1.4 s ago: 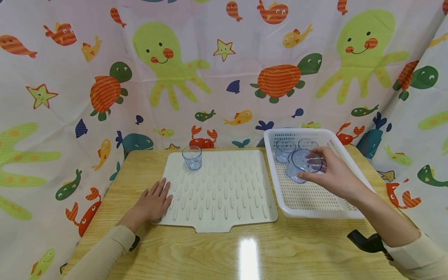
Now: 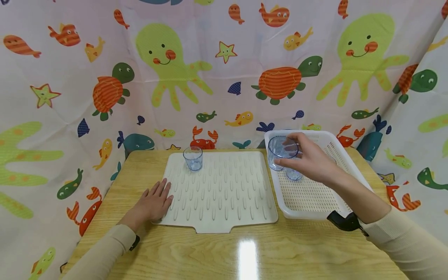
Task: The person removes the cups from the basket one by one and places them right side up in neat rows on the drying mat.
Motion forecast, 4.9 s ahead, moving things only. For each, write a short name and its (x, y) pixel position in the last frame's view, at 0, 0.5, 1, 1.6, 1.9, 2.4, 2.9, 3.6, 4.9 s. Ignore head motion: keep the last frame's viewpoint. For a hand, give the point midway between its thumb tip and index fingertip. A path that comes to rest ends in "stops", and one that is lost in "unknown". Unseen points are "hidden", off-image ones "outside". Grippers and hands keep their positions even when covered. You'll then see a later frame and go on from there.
clear blue plastic cup: (281, 152) (269, 149) (260, 141) (247, 138) (241, 137) (236, 136) (229, 139) (224, 145) (220, 158)
right hand: (281, 150) (269, 145) (261, 138) (249, 134) (242, 133) (237, 132) (230, 135) (224, 141) (220, 153)

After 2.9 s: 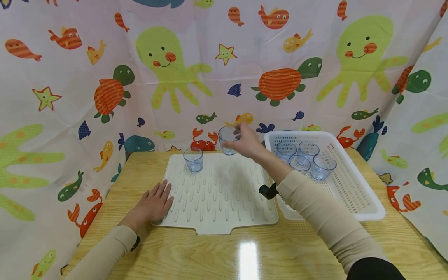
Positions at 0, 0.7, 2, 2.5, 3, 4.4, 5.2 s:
clear blue plastic cup: (229, 140) (224, 146) (220, 159) stops
right hand: (230, 136) (225, 142) (221, 154) stops

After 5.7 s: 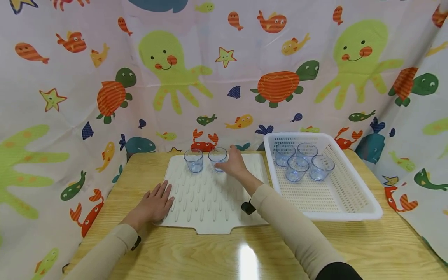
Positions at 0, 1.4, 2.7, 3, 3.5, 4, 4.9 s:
right hand: (224, 154) (226, 162) (260, 167) (274, 166) (294, 156) (297, 156) (295, 163)

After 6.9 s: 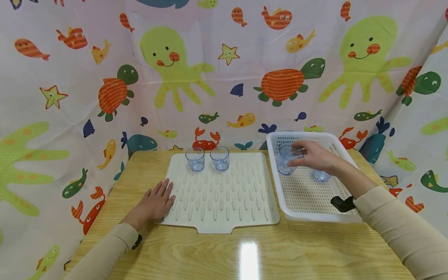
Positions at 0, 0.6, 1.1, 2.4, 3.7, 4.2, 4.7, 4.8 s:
clear blue plastic cup: (288, 159) (287, 158) (286, 155) (249, 147) (242, 155) stops
right hand: (289, 155) (286, 153) (285, 151) (250, 141) (244, 148) (245, 151) (244, 148) (244, 147)

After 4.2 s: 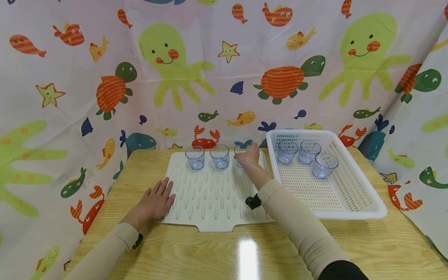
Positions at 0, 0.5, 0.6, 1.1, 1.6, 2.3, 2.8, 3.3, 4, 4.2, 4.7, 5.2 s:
right hand: (245, 149) (244, 146) (244, 145) (243, 146) (245, 149) (248, 154) (261, 160) (287, 158) (327, 148) (330, 148) (325, 155) (324, 158)

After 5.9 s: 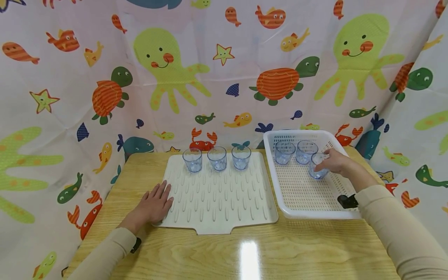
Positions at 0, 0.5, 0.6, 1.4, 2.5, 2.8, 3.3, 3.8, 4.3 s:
clear blue plastic cup: (319, 166) (319, 166) (320, 166) (324, 160) (317, 151) (314, 151) (307, 153) (300, 158) (290, 164)
right hand: (320, 161) (320, 162) (320, 162) (323, 154) (316, 147) (313, 146) (305, 147) (297, 153) (288, 159)

